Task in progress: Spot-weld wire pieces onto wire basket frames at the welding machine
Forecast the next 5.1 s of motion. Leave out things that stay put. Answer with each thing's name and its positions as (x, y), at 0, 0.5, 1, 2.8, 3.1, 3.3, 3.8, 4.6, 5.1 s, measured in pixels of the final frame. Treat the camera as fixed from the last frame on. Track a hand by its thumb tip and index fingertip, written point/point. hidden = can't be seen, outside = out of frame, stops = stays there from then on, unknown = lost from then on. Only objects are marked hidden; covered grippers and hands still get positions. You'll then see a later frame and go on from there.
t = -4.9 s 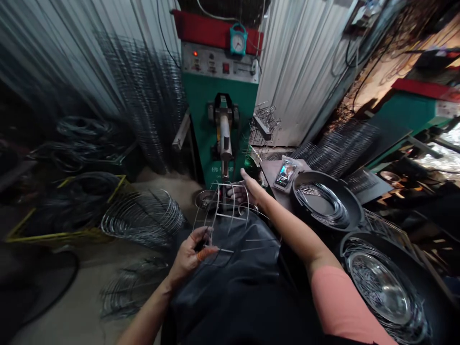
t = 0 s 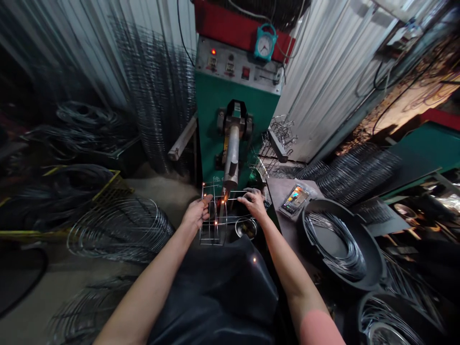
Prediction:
wire basket frame with long loop: (218, 214) (217, 214) (218, 215) hidden (216, 303) (209, 328) (210, 319) (216, 283) (215, 282)

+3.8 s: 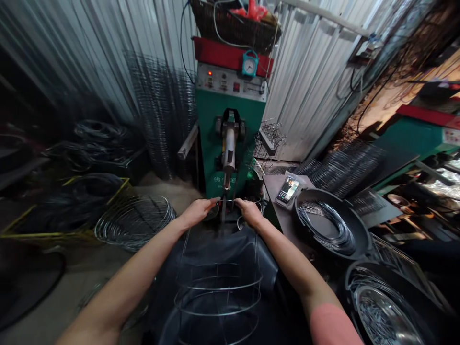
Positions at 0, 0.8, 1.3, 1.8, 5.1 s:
wire basket frame with long loop: (219, 280) (222, 257) (221, 255) (220, 256) hidden
left hand: (215, 205)/(220, 199) (212, 195)/(219, 188) stops
right hand: (237, 205)/(233, 202) (237, 193)/(233, 191) (235, 193)/(233, 193) (234, 193)/(234, 193) (369, 309)/(365, 305)

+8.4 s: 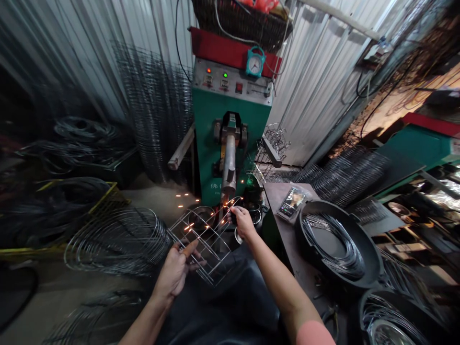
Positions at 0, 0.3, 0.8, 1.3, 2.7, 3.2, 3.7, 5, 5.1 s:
wire basket frame with long loop: (202, 241) (200, 241) (199, 238) (202, 245) hidden hidden (203, 271) (199, 261) (200, 260)
right hand: (231, 206)/(230, 211) (229, 250)/(226, 248) (228, 246)/(223, 246) (227, 253)/(225, 261) unknown

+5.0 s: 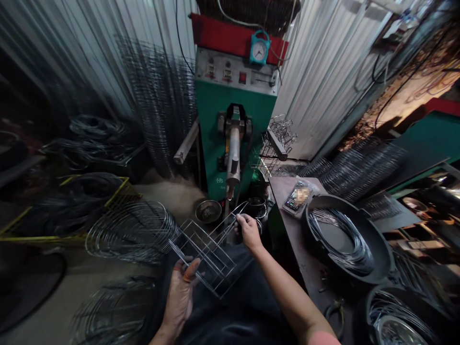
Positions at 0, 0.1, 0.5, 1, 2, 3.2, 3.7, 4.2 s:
wire basket frame with long loop: (205, 253) (206, 252) (206, 244) (206, 239) (204, 235) outside hidden hidden
small metal wire piece: (236, 218) (236, 215) (234, 206) (236, 202) hidden hidden hidden hidden
left hand: (195, 263)/(191, 260) (195, 260)/(190, 257) (196, 247)/(190, 246) (198, 239)/(191, 239) (194, 234)/(188, 234) outside unknown
right hand: (237, 215)/(237, 222) (236, 212)/(236, 219) (234, 204)/(235, 210) (238, 200)/(238, 205) (238, 200)/(237, 199) unknown

